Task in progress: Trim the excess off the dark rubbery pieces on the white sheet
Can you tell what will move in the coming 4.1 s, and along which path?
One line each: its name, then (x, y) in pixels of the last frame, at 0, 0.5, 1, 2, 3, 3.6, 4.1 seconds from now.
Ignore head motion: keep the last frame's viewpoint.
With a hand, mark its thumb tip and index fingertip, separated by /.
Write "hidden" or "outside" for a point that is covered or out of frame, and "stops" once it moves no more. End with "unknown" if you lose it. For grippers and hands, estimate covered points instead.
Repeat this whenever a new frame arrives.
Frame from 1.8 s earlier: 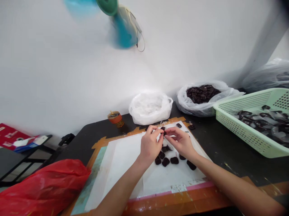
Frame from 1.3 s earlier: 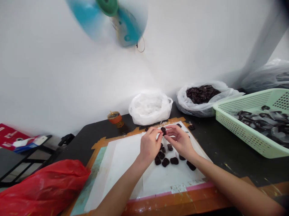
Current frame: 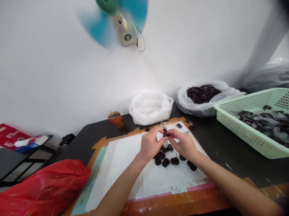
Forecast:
left hand: (168, 137)/(163, 134) (166, 138)/(167, 131) (162, 136)/(166, 133) (164, 138)/(169, 137) (170, 140)/(169, 127) (169, 144)/(166, 135) (169, 140)/(166, 130)
right hand: (170, 137)/(167, 135) (169, 136)/(169, 134) (170, 138)/(167, 133) (173, 139)/(173, 139) (173, 138)/(174, 138) (177, 136)/(178, 136) (172, 134)/(170, 134)

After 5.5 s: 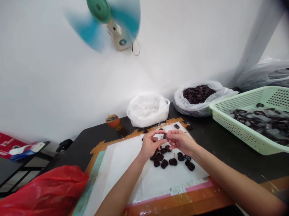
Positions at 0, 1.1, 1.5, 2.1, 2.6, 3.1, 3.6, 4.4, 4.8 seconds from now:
dark rounded rubbery piece: (165, 136) (164, 136) (162, 137) (152, 129) (164, 136) (167, 138) (193, 114) hidden hidden
left hand: (167, 140)/(165, 132) (163, 135)/(165, 133) (162, 133)/(163, 135) (150, 126)/(151, 131) (160, 131)/(160, 136) (158, 130)/(158, 135) (152, 129)/(154, 131) unknown
right hand: (166, 135)/(169, 139) (166, 134)/(171, 136) (166, 135)/(168, 136) (164, 139)/(166, 132) (163, 141)/(161, 129) (165, 140)/(162, 135) (192, 118)/(195, 109) (167, 133)/(161, 131) (173, 126)/(172, 126)

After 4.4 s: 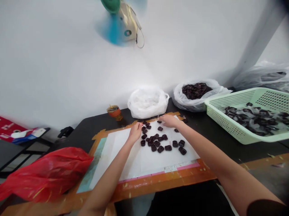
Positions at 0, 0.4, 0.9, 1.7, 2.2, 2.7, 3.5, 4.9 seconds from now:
dark rounded rubbery piece: hidden (153, 138) (152, 133) (154, 135) (157, 129) (156, 129) (154, 129) (156, 131)
small clear plastic sleeve: hidden (172, 112) (171, 113) (166, 147) stops
right hand: (164, 125)/(159, 122) (171, 117)/(169, 118) (171, 119)/(168, 117) (169, 119)/(166, 122) (163, 125)/(164, 125) (163, 127)/(163, 126) (160, 128)/(162, 131) (159, 130)/(161, 134)

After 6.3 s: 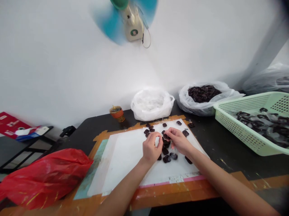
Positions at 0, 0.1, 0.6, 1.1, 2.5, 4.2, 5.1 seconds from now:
left hand: (160, 139)/(163, 137) (163, 141)/(164, 138) (160, 139)/(162, 138) (157, 136)/(158, 136) (166, 137)/(165, 134) unknown
right hand: (165, 131)/(167, 136) (164, 132)/(167, 136) (163, 133)/(160, 135) (164, 134)/(157, 133) (168, 129)/(164, 131) (164, 135)/(164, 135) (166, 140)/(164, 138)

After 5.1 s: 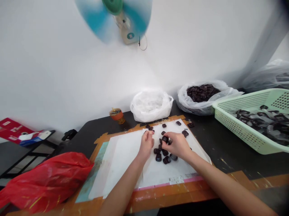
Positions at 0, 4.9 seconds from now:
left hand: (153, 130)/(153, 134) (154, 143)/(157, 139)

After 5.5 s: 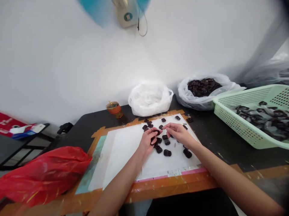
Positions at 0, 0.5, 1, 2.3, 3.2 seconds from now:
right hand: (166, 129)/(164, 130) (164, 131)/(166, 134) (163, 132)/(166, 135) (164, 135)/(165, 138) (164, 135)/(165, 138)

